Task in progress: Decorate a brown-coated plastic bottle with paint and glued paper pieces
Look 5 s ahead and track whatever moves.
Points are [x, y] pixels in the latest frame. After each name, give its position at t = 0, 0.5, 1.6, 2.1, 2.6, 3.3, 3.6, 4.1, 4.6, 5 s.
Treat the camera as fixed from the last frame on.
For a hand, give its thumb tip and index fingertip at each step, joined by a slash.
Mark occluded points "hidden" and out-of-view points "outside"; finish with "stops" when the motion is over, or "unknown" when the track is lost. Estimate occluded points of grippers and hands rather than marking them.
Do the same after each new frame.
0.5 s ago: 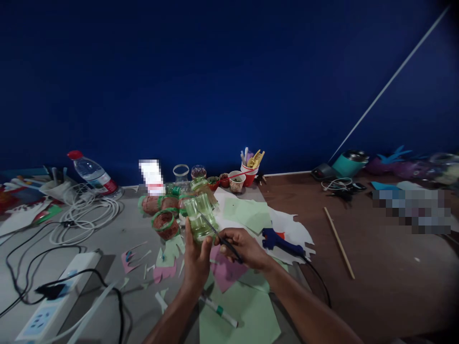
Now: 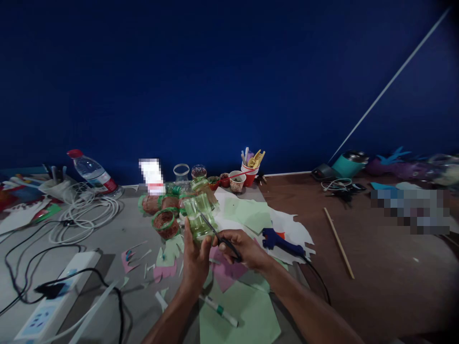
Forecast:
translucent green plastic bottle section: [200, 216] [203, 217] [219, 222] [214, 233] [217, 220] [212, 222] [213, 220] [219, 219] [217, 222] [213, 223]
black-handled scissors: [223, 240] [226, 240] [237, 215] [241, 210] stops
left hand: [207, 233]/[186, 216] [210, 237]/[190, 218] [215, 237]/[211, 220] [204, 227]/[216, 227] unknown
right hand: [219, 246]/[217, 248] [214, 254]/[219, 246] [240, 224]/[242, 205] [229, 224]/[222, 211] [220, 243]/[221, 218] [215, 251]/[218, 212] [222, 234]/[220, 215] [234, 222]/[224, 215] [235, 232]/[225, 212] [229, 226]/[231, 203]

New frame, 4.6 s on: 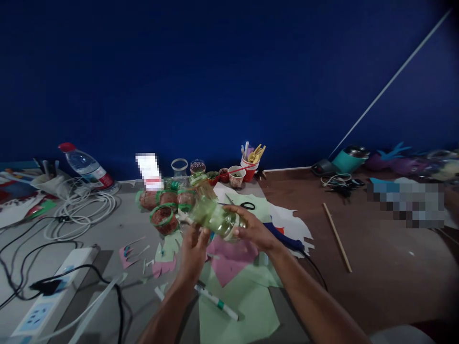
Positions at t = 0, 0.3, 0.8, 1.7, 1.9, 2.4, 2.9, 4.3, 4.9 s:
translucent green plastic bottle section: [216, 218] [212, 219] [217, 218] hidden hidden [277, 224] [268, 221] [258, 221] [255, 223]
long strip of masking tape: [189, 220] hidden hidden [236, 250] [202, 211] [203, 238] [171, 245] [194, 215] [194, 217]
left hand: [206, 225]/[205, 218] [203, 226]/[201, 238] [216, 235]/[215, 247] [201, 234]/[201, 247] [194, 223]/[196, 236] [203, 245]/[206, 226] [145, 274]/[175, 237] [203, 224]/[188, 204] [199, 223]/[201, 223]
right hand: [234, 228]/[224, 207] [228, 222]/[229, 199] [218, 240]/[221, 210] unknown

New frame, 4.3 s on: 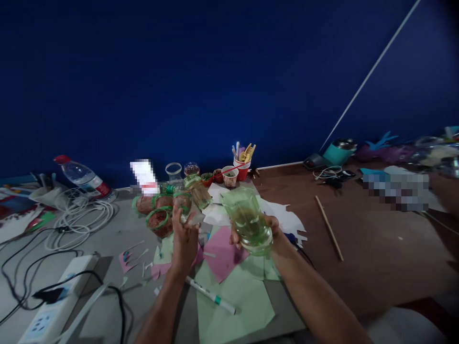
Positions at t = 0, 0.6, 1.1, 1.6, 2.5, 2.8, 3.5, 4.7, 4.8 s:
translucent green plastic bottle section: [247, 218] [244, 220] [221, 225] [218, 218] [234, 223] [235, 224] [232, 207] [207, 210] [206, 210]
long strip of masking tape: [189, 217] [189, 219] [189, 220] [184, 220] [200, 228] [200, 227] [210, 221] [230, 198] [228, 198]
left hand: [198, 224]/[182, 206] [194, 224]/[196, 224] [191, 220]/[187, 216] [187, 223]/[185, 216] [201, 231]/[203, 218] [188, 229]/[194, 217] [194, 227]/[197, 213] [204, 233]/[204, 214] [201, 233]/[204, 215]
right hand: [270, 222]/[234, 224] [266, 223]/[234, 225] [235, 227]/[217, 222] [227, 217]/[218, 220] [251, 220]/[220, 228] [252, 218]/[219, 231] [243, 216]/[230, 211] [232, 207]/[234, 193] [231, 207]/[229, 200]

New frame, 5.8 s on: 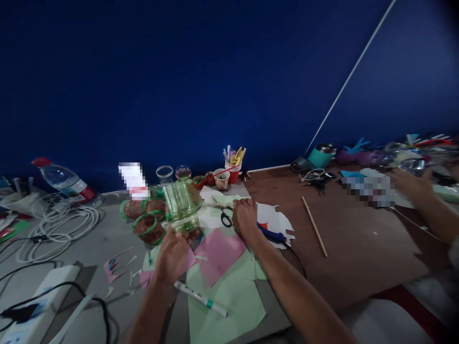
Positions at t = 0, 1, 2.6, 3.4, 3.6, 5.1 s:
translucent green plastic bottle section: [181, 209] [213, 237] [226, 264] [221, 249] [195, 220] [189, 215]
long strip of masking tape: [225, 202] hidden [182, 217] [178, 224] hidden hidden
left hand: [181, 232]/[183, 219] [189, 271]/[205, 238] [190, 298]/[220, 254] [190, 286]/[216, 248] [185, 253]/[196, 225] [184, 241]/[189, 216]
right hand: [236, 209]/[233, 204] [225, 202]/[225, 202] [191, 209]/[181, 205] [192, 214]/[183, 213] [213, 204]/[209, 201] [228, 216]/[227, 213]

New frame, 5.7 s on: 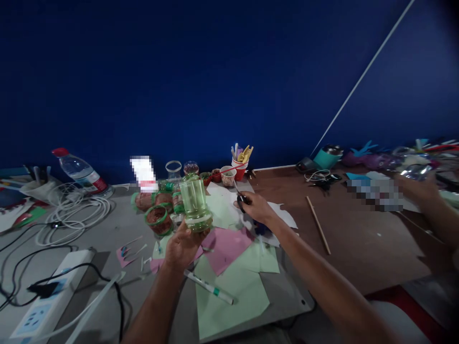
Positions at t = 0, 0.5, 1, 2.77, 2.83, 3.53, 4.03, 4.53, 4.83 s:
translucent green plastic bottle section: [195, 204] [188, 203] [185, 201] hidden [182, 200] [181, 201] [185, 200] [203, 209] [192, 202]
black-handled scissors: [241, 197] [223, 231] [221, 239] [222, 234] [222, 233] [226, 232] [221, 237] [225, 222] [234, 215]
left hand: [191, 230]/[195, 210] [186, 229]/[188, 209] [181, 217]/[188, 207] unknown
right hand: [237, 201]/[236, 197] [227, 248]/[212, 235] [232, 248]/[212, 252] [227, 240]/[214, 245] [228, 239]/[215, 245] [234, 236]/[223, 242] [221, 248]/[213, 246] [224, 233]/[216, 235] [229, 222]/[224, 217]

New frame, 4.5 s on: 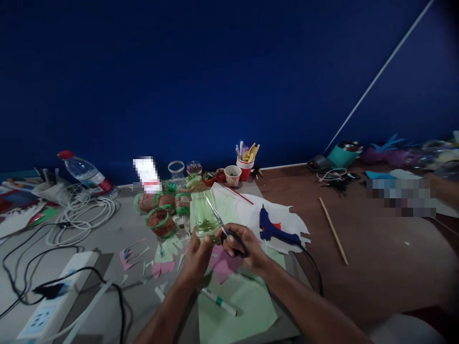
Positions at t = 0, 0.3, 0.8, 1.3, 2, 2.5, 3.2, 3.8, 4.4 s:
translucent green plastic bottle section: [205, 213] [193, 207] [200, 207] [200, 208] [206, 211] [211, 213] [212, 214] [213, 213] [206, 213]
black-handled scissors: [226, 231] [237, 222] [232, 222] [235, 221] [235, 231] [237, 235] [240, 242] stops
short strip of masking tape: hidden hidden hidden hidden hidden [213, 230] [213, 232] [216, 231] [235, 222]
left hand: [205, 232]/[207, 226] [183, 226]/[200, 216] [191, 228]/[203, 218] [193, 228]/[204, 221] [200, 228]/[208, 223] [215, 235]/[209, 218] [213, 234]/[206, 217] [211, 236]/[210, 219] [191, 226]/[212, 223]
right hand: [226, 243]/[217, 243] [232, 229]/[227, 222] [238, 232]/[235, 221] [240, 228]/[239, 225] [236, 221]/[231, 215] [229, 230]/[221, 229] [229, 229]/[228, 230] [223, 228]/[232, 235] [243, 214]/[251, 224]

